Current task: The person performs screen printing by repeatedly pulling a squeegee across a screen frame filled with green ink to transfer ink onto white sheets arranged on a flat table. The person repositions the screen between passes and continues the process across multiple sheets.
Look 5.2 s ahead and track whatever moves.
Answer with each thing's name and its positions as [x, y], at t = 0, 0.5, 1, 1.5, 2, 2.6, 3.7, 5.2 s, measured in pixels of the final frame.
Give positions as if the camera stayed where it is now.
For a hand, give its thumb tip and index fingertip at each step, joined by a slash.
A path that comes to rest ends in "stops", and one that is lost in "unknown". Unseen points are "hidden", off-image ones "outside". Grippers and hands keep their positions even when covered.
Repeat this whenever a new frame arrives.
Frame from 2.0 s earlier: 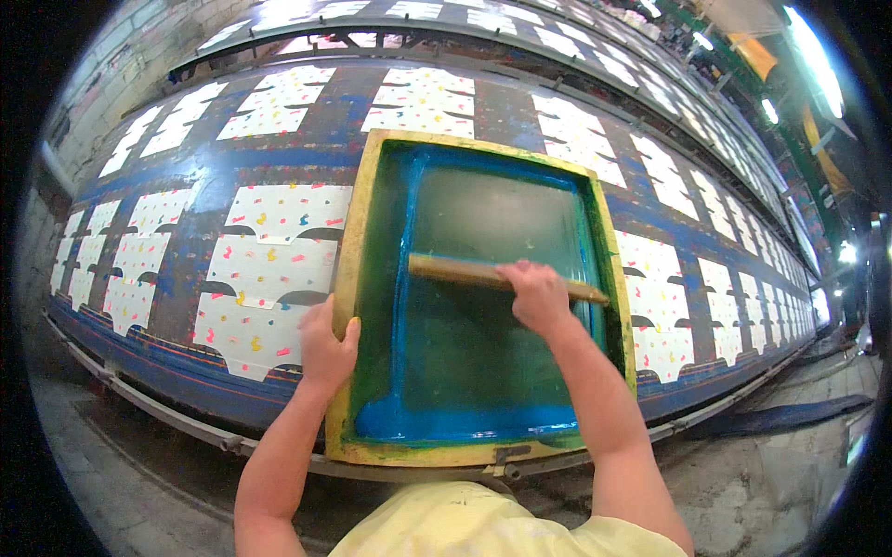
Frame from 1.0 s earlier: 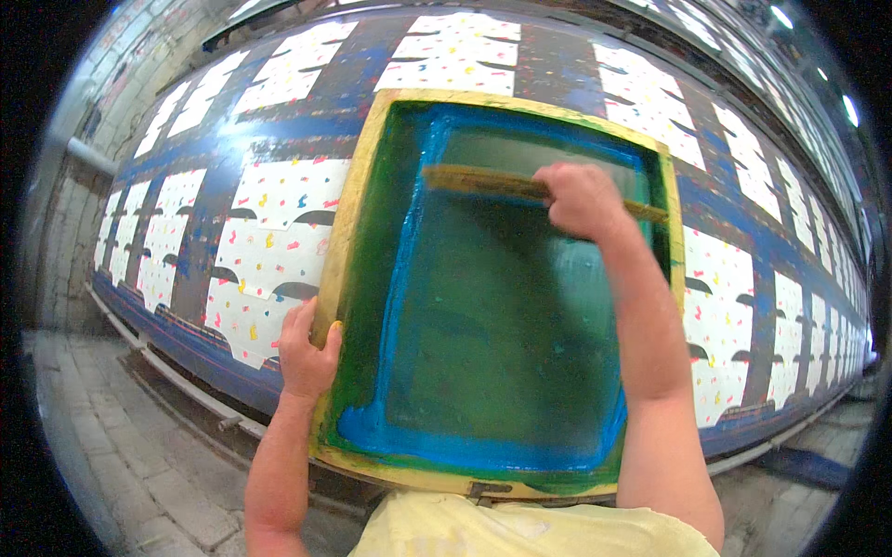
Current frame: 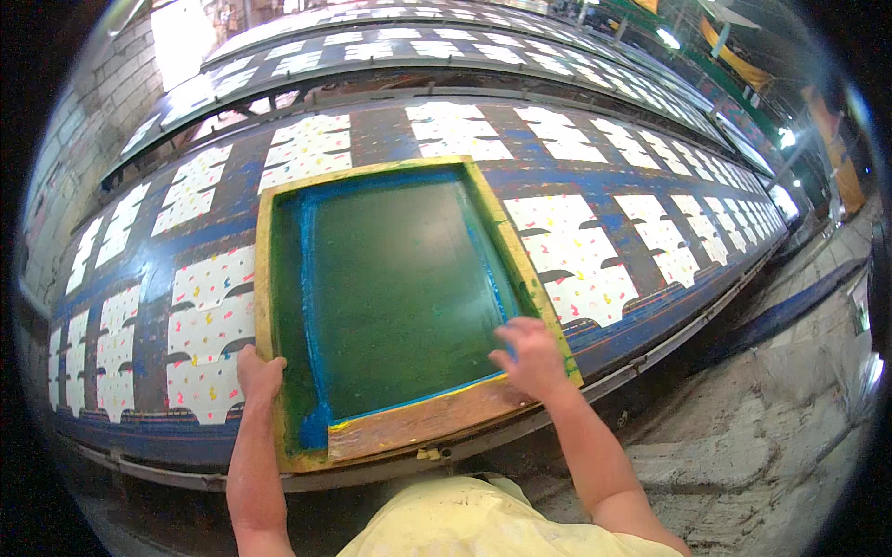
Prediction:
yellow wooden screen printing frame: [397, 299] [442, 267] [547, 252] [567, 254] [570, 259] [565, 268] stops
wooden squeegee: [432, 422] [459, 399] [596, 363] [617, 354] [619, 354] [621, 339] [563, 227] [618, 336]
left hand: [279, 362]/[262, 356] [278, 335]/[263, 327] [435, 334]/[416, 324] [471, 329]/[455, 320] [471, 332]/[452, 321] [486, 321]/[462, 291] [486, 332]/[462, 303] [483, 316]/[460, 311]
right hand: [494, 357]/[499, 330] [571, 319]/[575, 292] [649, 302]/[651, 280] [659, 299]/[659, 280] [658, 298]/[661, 277] [625, 348]/[609, 338] [566, 231]/[555, 226] [618, 346]/[609, 338]

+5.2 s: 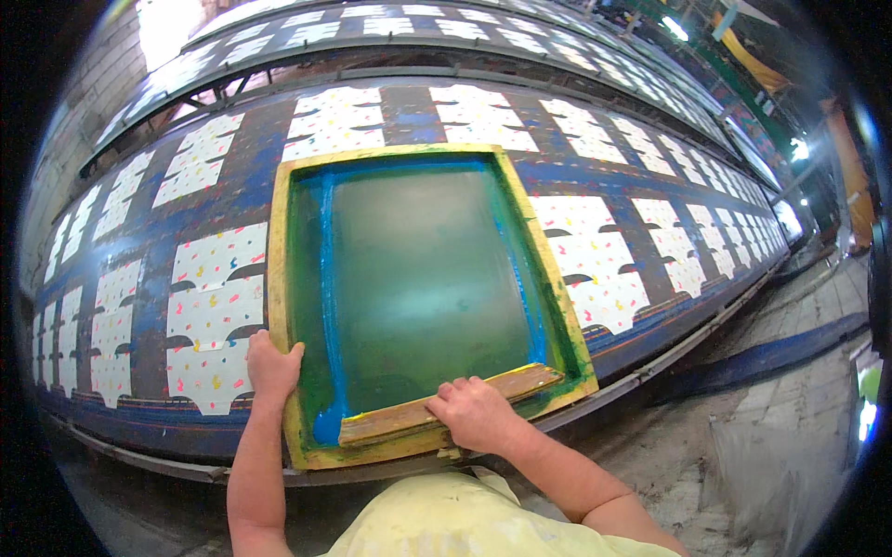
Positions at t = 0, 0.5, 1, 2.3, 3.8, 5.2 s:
yellow wooden screen printing frame: [421, 292] [420, 290] [521, 255] [572, 270] [575, 262] [576, 263]
wooden squeegee: [452, 404] [445, 412] [546, 381] [629, 356] [577, 226] [621, 332]
left hand: [298, 347]/[273, 340] [282, 341]/[268, 330] [367, 319]/[353, 307] [492, 323]/[472, 310] [492, 299]/[473, 275] [490, 284]/[466, 285]
right hand: [449, 418]/[436, 405] [558, 341]/[573, 314] [625, 311]/[634, 283] [653, 366]/[644, 346] [583, 228]/[568, 220] [625, 340]/[616, 332]

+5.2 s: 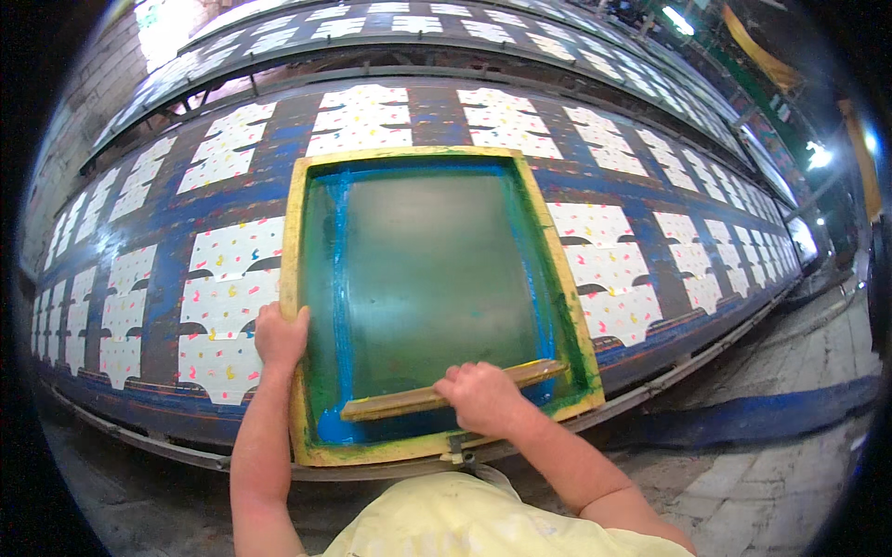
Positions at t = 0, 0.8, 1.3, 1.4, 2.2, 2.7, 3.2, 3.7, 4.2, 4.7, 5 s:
yellow wooden screen printing frame: [435, 290] [453, 279] [575, 263] [585, 264] [605, 273] [595, 278] [601, 276] [602, 280] [597, 273] [589, 264] [585, 261]
wooden squeegee: [454, 391] [452, 411] [601, 381] [614, 378] [630, 372] [646, 354] [642, 364] [642, 366] [628, 317] [578, 180] [575, 173]
left hand: [303, 311]/[282, 310] [282, 294]/[271, 287] [444, 304]/[431, 296] [466, 304]/[451, 296] [489, 310]/[474, 302] [504, 317]/[483, 281] [515, 310]/[494, 277] [515, 310]/[489, 278] [512, 321]/[493, 287] [513, 321]/[500, 301] [513, 325]/[501, 302]
right hand: [459, 402]/[446, 390] [574, 345]/[588, 316] [662, 324]/[670, 300] [669, 323]/[676, 301] [678, 323]/[686, 299] [653, 364]/[645, 351] [647, 372]/[634, 361] [650, 371]/[639, 360] [630, 324]/[619, 314] [582, 183]/[569, 177] [582, 177]/[573, 171]

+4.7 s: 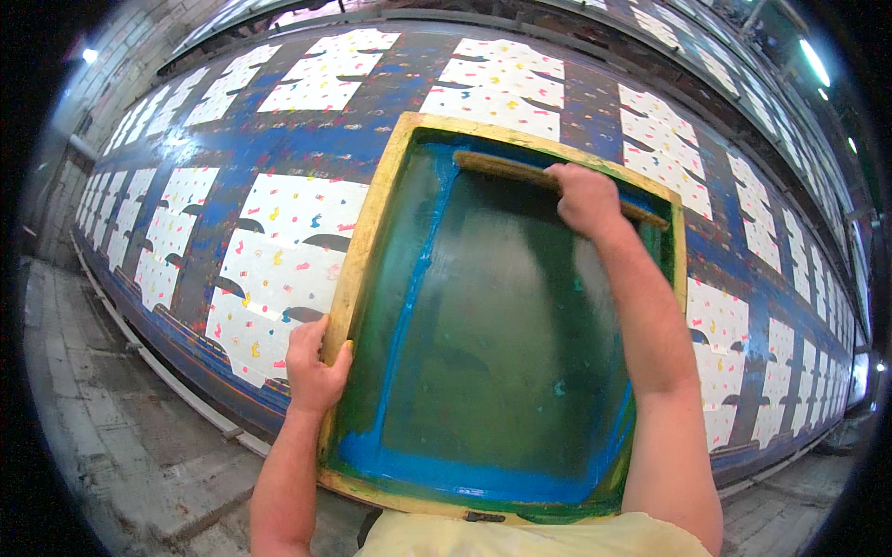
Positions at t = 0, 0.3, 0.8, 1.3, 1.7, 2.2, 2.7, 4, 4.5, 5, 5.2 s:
yellow wooden screen printing frame: [513, 317] [514, 309] [521, 332] [526, 334] [541, 353] [673, 363] [704, 371] [700, 381] [695, 369] [687, 361] [691, 358]
wooden squeegee: [563, 184] [567, 171] [532, 365] [482, 494] [482, 472] [619, 487] [668, 489] [686, 484] [699, 459] [724, 304] [726, 256]
left hand: [343, 346]/[327, 316] [341, 349]/[326, 319] [347, 333]/[332, 304] [349, 323]/[338, 302] [333, 298]/[326, 276] [502, 351]/[494, 323] [589, 391]/[584, 369] [619, 367]/[605, 325] [603, 372]/[593, 329] [597, 383]/[594, 352] [604, 382]/[597, 354]
right hand: [567, 190]/[550, 175] [574, 181]/[566, 168] [537, 376]/[528, 363] [468, 510]/[474, 488] [630, 447]/[662, 422] [714, 443]/[734, 423] [733, 447]/[748, 428] [691, 492]/[684, 479] [695, 466]/[694, 452] [723, 308]/[719, 300] [727, 260]/[718, 248]

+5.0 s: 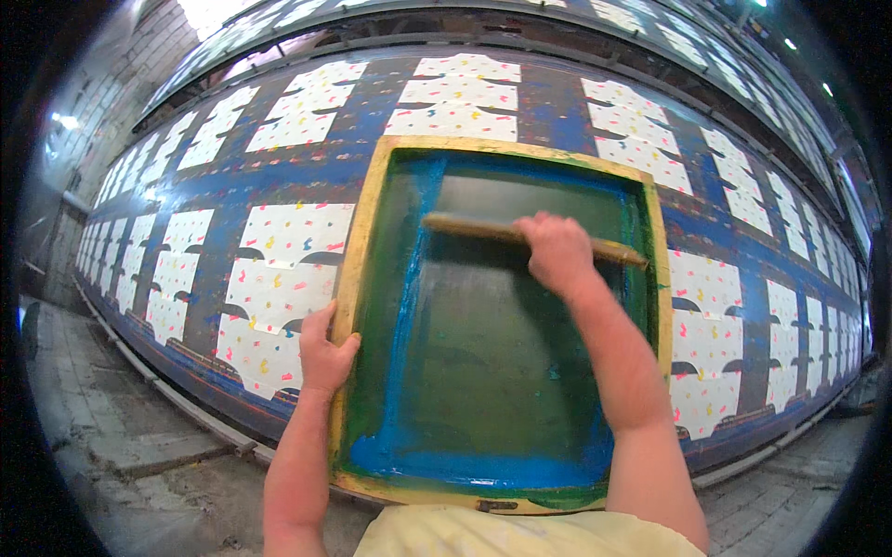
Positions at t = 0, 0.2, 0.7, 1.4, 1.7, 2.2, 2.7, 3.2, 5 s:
yellow wooden screen printing frame: [505, 317] [504, 312] [503, 312] [514, 326] [515, 327] [585, 332] [694, 342] [701, 342] [692, 346]
wooden squeegee: [537, 237] [541, 180] [540, 199] [502, 465] [494, 482] [541, 472] [677, 467] [689, 465] [710, 358]
left hand: [352, 336]/[334, 303] [353, 334]/[333, 304] [354, 327]/[334, 302] [359, 317]/[343, 301] [354, 318]/[343, 305] [367, 297]/[362, 277] [565, 354]/[555, 333] [573, 358]/[561, 339] [590, 385]/[585, 360]
right hand: [536, 242]/[527, 233] [543, 185]/[526, 174] [543, 209]/[533, 197] [502, 475]/[496, 462] [523, 484]/[532, 457] [671, 419]/[694, 392] [747, 414]/[760, 393] [748, 418]/[761, 396] [712, 367]/[705, 354]

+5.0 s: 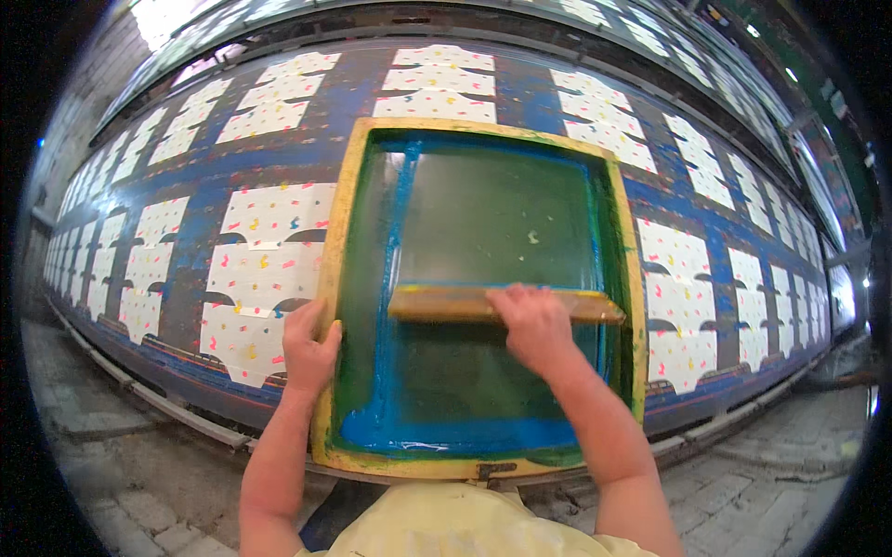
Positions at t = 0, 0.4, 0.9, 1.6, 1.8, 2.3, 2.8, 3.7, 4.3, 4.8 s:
yellow wooden screen printing frame: [488, 292] [475, 270] [466, 267] [471, 274] [472, 273] [483, 280] [482, 295] [559, 289] [660, 296] [667, 298]
wooden squeegee: [507, 305] [509, 154] [466, 157] [487, 254] [519, 188] [521, 217] [502, 413] [537, 430] [670, 419] [683, 417]
left hand: [334, 328]/[319, 300] [333, 326]/[322, 302] [324, 323]/[317, 301] [312, 320]/[308, 303] [314, 319]/[310, 300] [318, 314]/[307, 297] [335, 309]/[320, 290] [350, 284]/[342, 256] [547, 335]/[535, 309] [565, 340]/[552, 313]
right hand: [514, 317]/[496, 299] [513, 159]/[496, 147] [473, 162]/[456, 156] [493, 250]/[488, 254] [540, 184]/[519, 180] [533, 222]/[516, 210] [513, 424]/[496, 404] [652, 369]/[673, 340] [722, 368]/[735, 344] [727, 370]/[738, 346]

